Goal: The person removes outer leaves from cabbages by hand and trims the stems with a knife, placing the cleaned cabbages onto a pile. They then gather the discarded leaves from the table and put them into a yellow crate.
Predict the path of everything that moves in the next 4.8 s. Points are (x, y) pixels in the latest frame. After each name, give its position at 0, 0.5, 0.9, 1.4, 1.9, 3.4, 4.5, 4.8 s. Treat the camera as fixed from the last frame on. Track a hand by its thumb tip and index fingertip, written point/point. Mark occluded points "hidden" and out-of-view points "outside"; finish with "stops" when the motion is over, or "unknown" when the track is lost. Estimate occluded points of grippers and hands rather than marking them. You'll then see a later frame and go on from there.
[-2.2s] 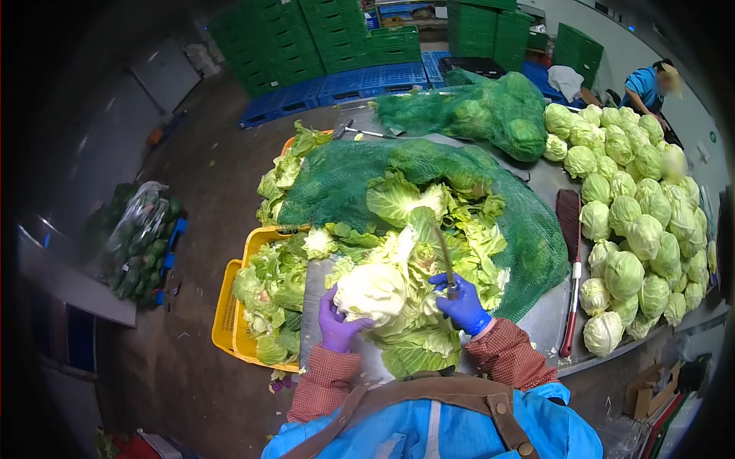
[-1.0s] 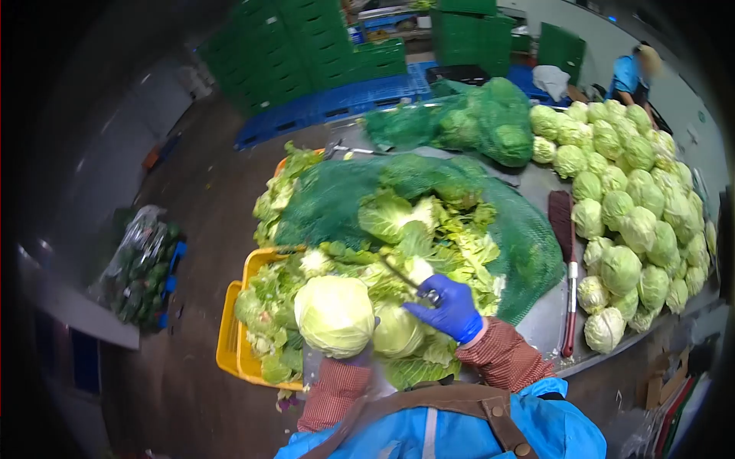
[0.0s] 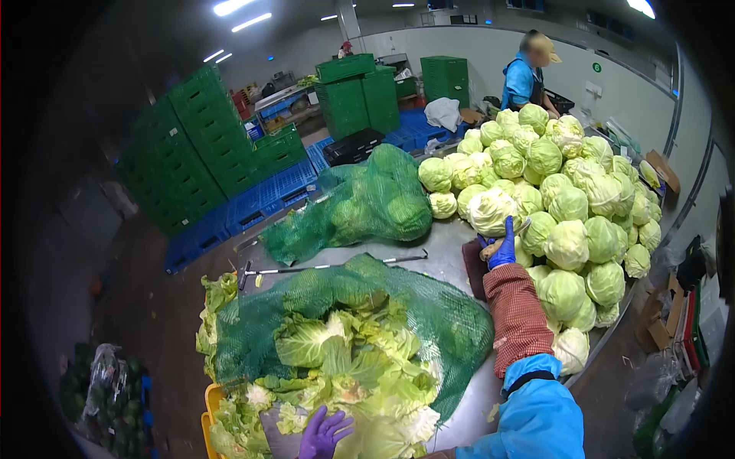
curved knife with wooden handle: (505, 239) (493, 203) (441, 261) (416, 372) (390, 309) (462, 303) (360, 425) (379, 401)
pale cabbage: (493, 212) (491, 177) stops
leafy cabbage: hidden hidden hidden hidden hidden (374, 379) (342, 413) (332, 439)
green mesh sack: (358, 312) (358, 312) (358, 312) (358, 312) (340, 304) (332, 335) stops
bunch of loose cabbage leaves: (388, 430) (388, 430) (359, 430) outside outside stops
left hand: (313, 442)/(324, 407) (342, 426)/(351, 394) (421, 444)/(417, 409) outside/(284, 432) (322, 414)/(309, 399) (399, 398)/(384, 363) (380, 444)/(348, 423) outside/(324, 440)
right hand: (510, 216)/(495, 218) (487, 191)/(481, 188) (431, 266)/(421, 261) (413, 390)/(407, 383) (389, 329)/(389, 296) (448, 312)/(451, 308) (360, 433)/(352, 415) (376, 412)/(375, 402)

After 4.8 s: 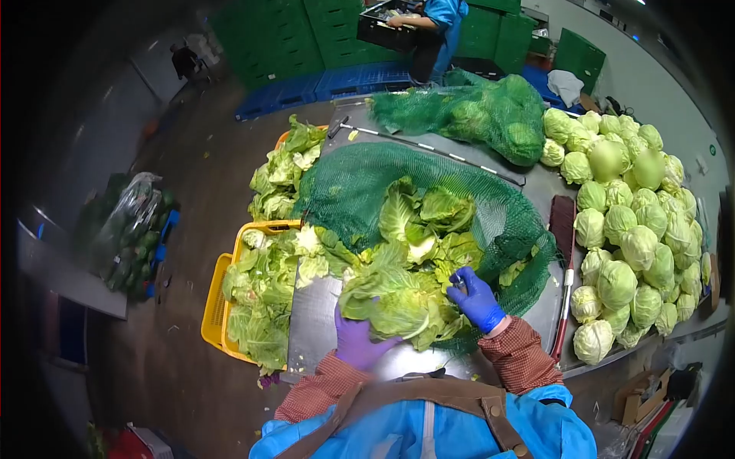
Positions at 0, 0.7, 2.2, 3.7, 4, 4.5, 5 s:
curved knife with wooden handle: (455, 281) (427, 302) hidden hidden (422, 295) (408, 299) (418, 290)
leafy cabbage: (388, 303) (373, 284) (374, 266) (362, 302) (386, 286) stops
left hand: (400, 340)/(381, 300) (375, 316)/(339, 263) (377, 294)/(348, 254) (362, 336)/(337, 289) (395, 316)/(355, 273) (400, 316)/(353, 276) (393, 312)/(350, 284)
right hand: (448, 290)/(449, 280) (425, 307)/(426, 290) (399, 276)/(404, 266) (390, 320)/(397, 284) (418, 303)/(421, 275) (424, 309)/(420, 279) (418, 297)/(426, 274)

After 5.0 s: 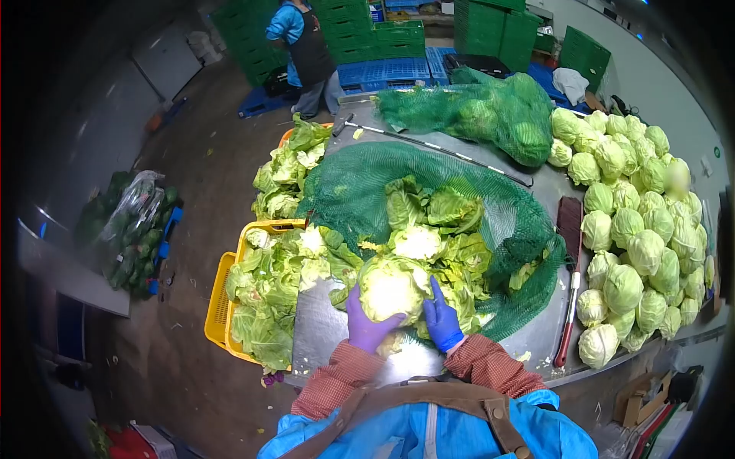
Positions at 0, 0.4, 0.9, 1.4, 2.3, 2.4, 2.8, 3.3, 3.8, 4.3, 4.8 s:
curved knife with wooden handle: (425, 294) (456, 272) (409, 289) (412, 300) (409, 297) (409, 297) (422, 287) (406, 302) (405, 280) (421, 297) (454, 304)
leafy cabbage: (393, 290) (367, 297) (375, 301) (380, 315) (389, 304) (390, 304) (395, 318) (391, 309) (397, 320) (396, 321) (376, 314)
left hand: (400, 317)/(356, 287) (356, 308)/(343, 299) (351, 315)/(326, 305) (398, 342)/(345, 319) (412, 324)/(373, 284) (411, 324)/(373, 284) (407, 342)/(369, 307) (412, 331)/(373, 296) (408, 348)/(371, 311) (405, 347)/(370, 311) (382, 346)/(344, 328)
right hand: (425, 301)/(433, 278) (454, 282)/(461, 268) (411, 298)/(410, 281) (404, 310)/(410, 294) (418, 308)/(422, 281) (418, 306)/(421, 281) (423, 297)/(426, 269) (415, 312)/(417, 284) (417, 284)/(415, 265) (409, 317)/(426, 270) (444, 314)/(451, 285)

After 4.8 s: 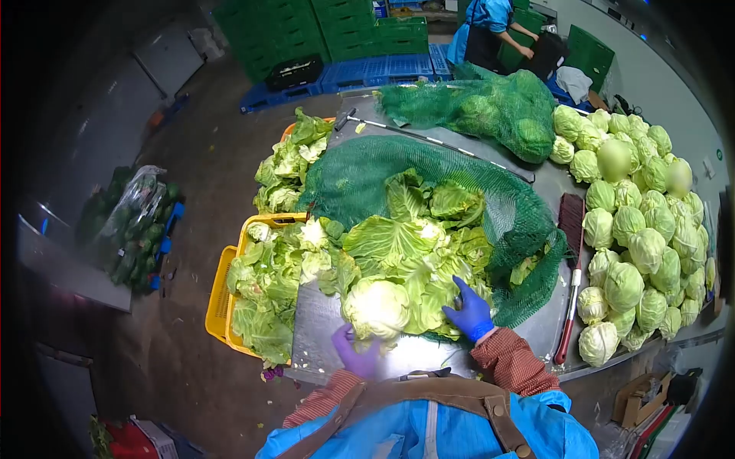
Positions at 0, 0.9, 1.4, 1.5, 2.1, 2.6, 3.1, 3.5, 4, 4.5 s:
curved knife with wooden handle: (455, 298) (409, 296) (391, 283) (387, 277) (393, 284) (384, 286) (391, 274) (408, 263) (413, 279) (371, 257)
leafy cabbage: (377, 308) (380, 294) (373, 280) (372, 277) (373, 296) (369, 285) (373, 285) (373, 299) (349, 295) (358, 302)
left hand: (382, 339)/(344, 321) (398, 319)/(345, 289) (389, 301)/(337, 275) (390, 299)/(337, 274) (388, 318)/(333, 285) (383, 302)/(333, 265) (387, 311)/(339, 273) (386, 326)/(335, 290) (368, 314)/(312, 288) (376, 323)/(316, 295)
right hand: (445, 308)/(451, 279) (411, 321)/(409, 309) (405, 294)/(406, 265) (401, 287)/(401, 258) (405, 291)/(405, 260) (399, 293)/(392, 266) (400, 276)/(393, 257) (401, 269)/(406, 247) (401, 292)/(407, 262) (377, 267)/(379, 256)

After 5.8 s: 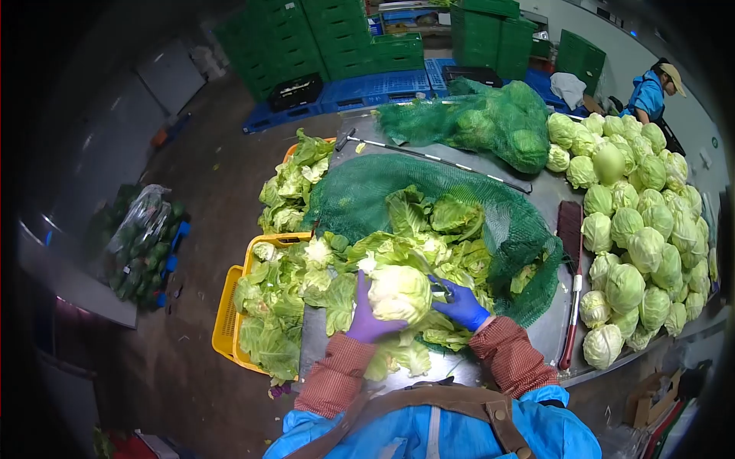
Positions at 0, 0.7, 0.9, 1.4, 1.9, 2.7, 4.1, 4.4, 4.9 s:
curved knife with wooden handle: (438, 287) (424, 300) (419, 293) (427, 272) (430, 255) (473, 266) (440, 291) stops
leafy cabbage: (400, 295) (408, 292) (407, 291) (413, 293) (402, 314) (351, 299) (380, 301) (403, 294) (414, 298)
left hand: (403, 324)/(365, 270) (422, 315)/(373, 271) (421, 316)/(373, 271) (424, 316)/(379, 272) (414, 343)/(366, 291) (333, 285)/(355, 275) (382, 296)/(382, 277) (393, 337)/(370, 281) (424, 322)/(387, 284)
right hand: (431, 304)/(429, 275) (439, 312)/(436, 280) (433, 305)/(430, 272) (434, 287)/(432, 267) (434, 268)/(443, 252) (472, 289)/(470, 265) (424, 311)/(423, 287) (435, 298)/(426, 292) (446, 305)/(446, 285)

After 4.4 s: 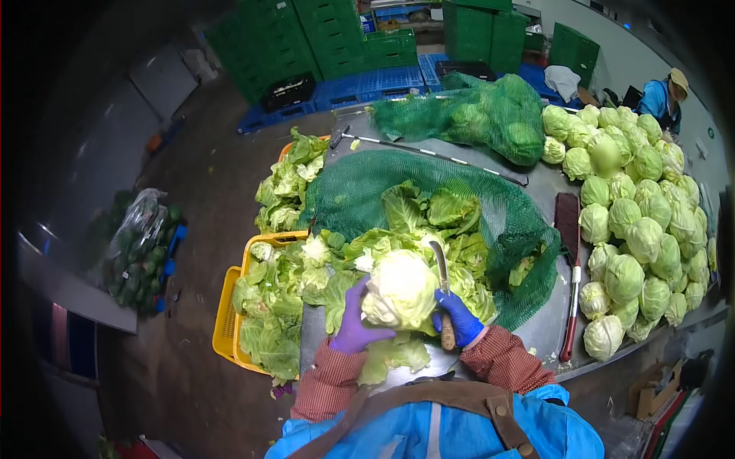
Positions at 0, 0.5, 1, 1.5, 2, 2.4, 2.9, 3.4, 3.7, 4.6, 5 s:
curved knife with wooden handle: (443, 287) (443, 285) (432, 295) (442, 289) (442, 253) (438, 292) (465, 280) (482, 280) (444, 292) (431, 300) (427, 287)
leafy cabbage: (401, 289) (412, 293) (417, 289) (414, 286) (406, 318) (409, 295) (381, 301) (353, 314) (380, 309) (411, 293) (409, 288)
left hand: (393, 333)/(367, 277) (423, 317)/(385, 280) (429, 316)/(395, 271) (436, 310)/(401, 273) (411, 348)/(380, 305) (414, 328)/(377, 294) (371, 313)/(355, 286) (382, 316)/(373, 297) (371, 294)/(395, 277) (431, 315)/(386, 274) (428, 308)/(387, 270)
right hand: (433, 293)/(425, 287) (445, 299)/(444, 279) (450, 308)/(445, 281) (443, 295)/(442, 270) (448, 269)/(447, 254) (437, 317)/(449, 282) (457, 311)/(449, 285) (471, 286)/(470, 261) (439, 304)/(425, 301) (447, 310)/(444, 283) (440, 297)/(436, 269)

